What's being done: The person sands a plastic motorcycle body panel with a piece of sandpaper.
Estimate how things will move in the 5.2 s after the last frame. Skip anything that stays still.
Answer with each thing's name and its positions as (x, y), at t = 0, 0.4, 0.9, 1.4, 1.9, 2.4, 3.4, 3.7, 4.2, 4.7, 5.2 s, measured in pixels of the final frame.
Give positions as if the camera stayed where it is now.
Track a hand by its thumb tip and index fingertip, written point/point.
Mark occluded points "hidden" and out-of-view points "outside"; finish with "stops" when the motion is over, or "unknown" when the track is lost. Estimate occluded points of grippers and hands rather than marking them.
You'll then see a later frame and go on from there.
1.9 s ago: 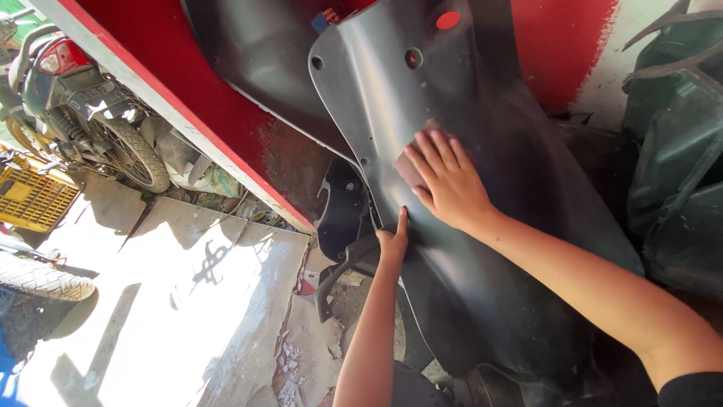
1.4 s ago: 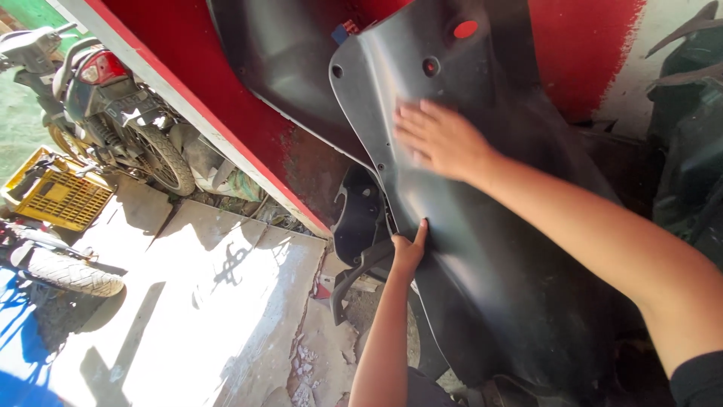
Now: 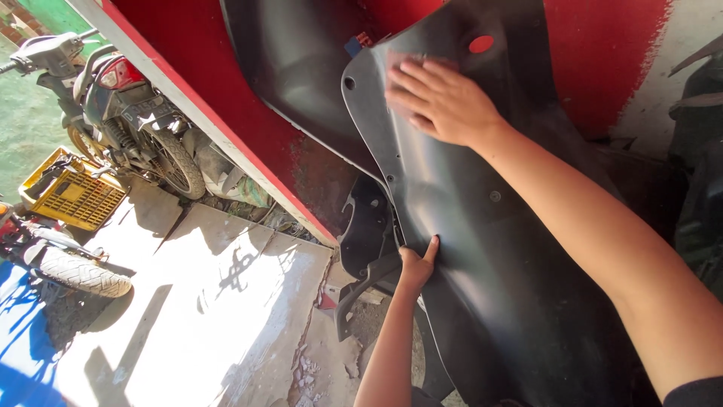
reddish-brown sandpaper piece: (411, 77) (397, 59) (384, 63) (413, 26) (420, 14) (399, 66) (410, 101) (410, 82) (402, 146) (411, 183) (408, 146)
black plastic motorcycle body panel: (497, 215) (499, 213) (502, 209) (503, 209) (500, 208) (504, 206) (499, 206) (496, 204) (494, 201) (490, 201) (487, 206)
left hand: (437, 238)/(412, 243) (438, 238)/(414, 244) (441, 236)/(415, 246) (442, 237)/(416, 244) (439, 236)/(413, 243) (441, 234)/(413, 241) (439, 233)/(410, 242) (437, 234)/(409, 241) (435, 236)/(405, 243) (430, 235)/(408, 240) (379, 230)/(421, 227)
right hand: (411, 113)/(388, 83) (402, 83)/(386, 41) (391, 60)/(390, 30) (414, 13)/(421, 0) (430, 18)/outside (404, 102)/(389, 57) (402, 144)/(391, 101) (399, 115)/(385, 82) (396, 180)/(390, 155) (409, 209)/(399, 186) (403, 186)/(403, 158)

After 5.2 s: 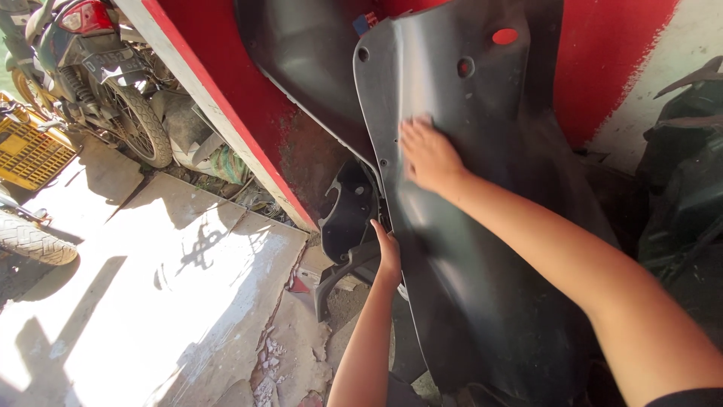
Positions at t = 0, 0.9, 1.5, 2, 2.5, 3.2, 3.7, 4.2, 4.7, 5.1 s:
reddish-brown sandpaper piece: (416, 136) (463, 139) (490, 221) (518, 201) (536, 163) (571, 141) (556, 142) (541, 156) (537, 188) (522, 206)
black plastic motorcycle body panel: (486, 206) (484, 204) (482, 202) (470, 201) (463, 197) (468, 198) (462, 199) (457, 201) (460, 194) (473, 196)
left hand: (375, 220)/(417, 221) (381, 214)/(419, 215) (400, 210)/(400, 220) (412, 210)/(393, 225) (406, 210)/(397, 228) (413, 210)/(393, 223) stops
right hand: (406, 177)/(408, 148) (445, 171)/(432, 140) (485, 243)/(469, 209) (499, 232)/(493, 194) (518, 181)/(528, 141) (567, 147)/(572, 123) (557, 150)/(569, 125) (538, 167)/(560, 139) (511, 206)/(530, 164) (509, 219)/(518, 177)

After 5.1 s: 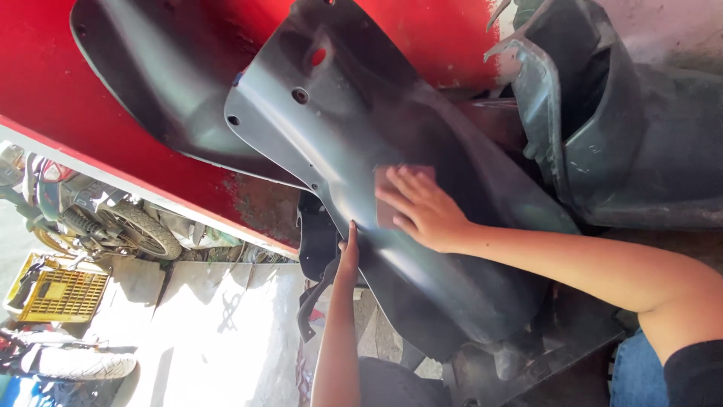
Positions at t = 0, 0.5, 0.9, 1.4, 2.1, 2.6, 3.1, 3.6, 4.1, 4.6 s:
reddish-brown sandpaper piece: (403, 194) (423, 226) (422, 213) (432, 201) (450, 194) (446, 187) (441, 170) (459, 171) (433, 204) (416, 238)
black plastic motorcycle body panel: (407, 187) (406, 182) (404, 182) (399, 179) (401, 177) (397, 176) (398, 177) (397, 175) stops
left hand: (351, 224)/(349, 240) (348, 221)/(350, 234) (348, 220)/(353, 232) (347, 219)/(349, 232) (348, 219)/(349, 232) (347, 217)/(346, 229) (347, 216)/(349, 230) (348, 218)/(353, 224) (348, 218)/(354, 220) (335, 220)/(359, 214)
right hand: (398, 209)/(388, 173) (425, 232)/(406, 204) (422, 232)/(405, 206) (426, 225)/(416, 189) (460, 211)/(441, 184) (430, 205)/(437, 164) (431, 199)/(436, 155) (447, 183)/(463, 149) (428, 219)/(444, 177) (411, 269)/(389, 242)

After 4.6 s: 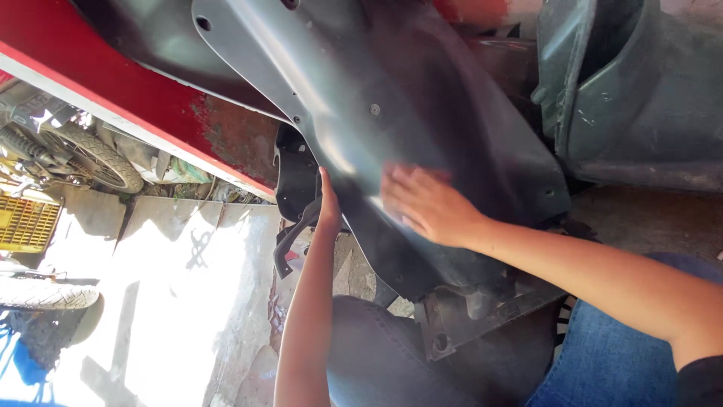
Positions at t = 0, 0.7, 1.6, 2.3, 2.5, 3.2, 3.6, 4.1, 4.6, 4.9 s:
reddish-brown sandpaper piece: (411, 190) (422, 140) (419, 203) (415, 176) (416, 212) (472, 225) (484, 209) (494, 224) (490, 224) (439, 126)
black plastic motorcycle body panel: (399, 122) (409, 119) (407, 117) (413, 117) (408, 120) (398, 114) (398, 114) (392, 120) (380, 119) (384, 117)
left hand: (322, 168)/(348, 166) (323, 176)/(337, 176) (320, 175)/(339, 174) (325, 176)/(342, 176) (331, 177)/(324, 178) (468, 245)/(486, 213) (484, 225)/(494, 191) (496, 238)/(504, 212) (503, 252)/(506, 222) (462, 148)/(457, 118)
right hand: (403, 222)/(382, 192) (418, 171)/(399, 146) (425, 236)/(406, 228) (417, 210)/(394, 192) (426, 243)/(397, 226) (497, 116)/(502, 71) (504, 114)/(508, 82) (538, 167)/(581, 162) (535, 180)/(571, 164) (530, 170)/(559, 166)

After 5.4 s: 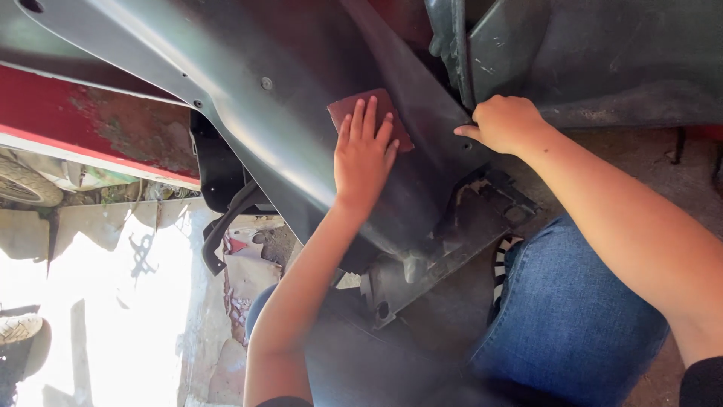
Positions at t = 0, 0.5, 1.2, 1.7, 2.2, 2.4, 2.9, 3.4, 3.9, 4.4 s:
reddish-brown sandpaper piece: (369, 124) (354, 104) (401, 185) (389, 192) (359, 184) (313, 168) (298, 171) (289, 162) (304, 142) (330, 137)
left hand: (401, 151)/(395, 119) (389, 125)/(376, 93) (423, 210)/(416, 170) (398, 214)/(406, 184) (363, 209)/(363, 180) (324, 191)/(307, 164) (312, 190)/(287, 168) (307, 182)/(279, 159) (333, 178)/(327, 144) (345, 168)/(344, 132)

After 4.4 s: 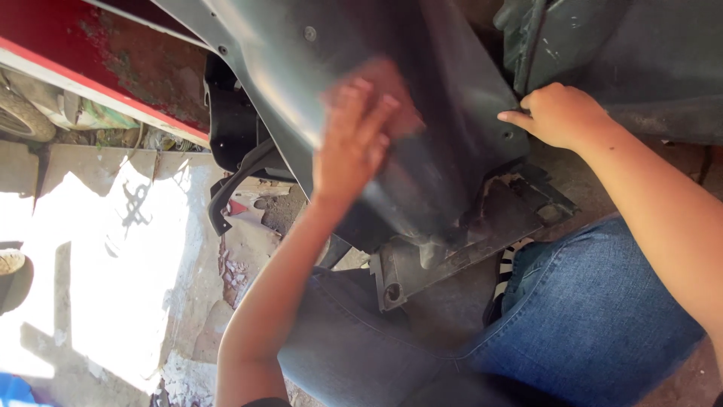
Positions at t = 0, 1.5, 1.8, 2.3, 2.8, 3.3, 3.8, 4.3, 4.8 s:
reddish-brown sandpaper piece: (373, 102) (417, 99) (401, 39) (438, 65) (447, 53) (435, 40) (438, 52) (445, 74) (438, 87)
left hand: (382, 138)/(390, 98) (448, 136)/(442, 100) (447, 66)/(427, 24) (473, 72)/(445, 68) (471, 92)/(456, 45) (443, 67)/(442, 28) (446, 82)/(439, 44) (452, 98)/(444, 61) (449, 113)/(443, 75)
right hand: (500, 119)/(531, 120) (502, 125)/(532, 127) (501, 123)/(531, 127) (500, 127)/(533, 130) (501, 126)/(533, 127) (503, 129)/(530, 126) (506, 135)/(532, 135) (507, 140)/(536, 139) (502, 142)/(534, 146)

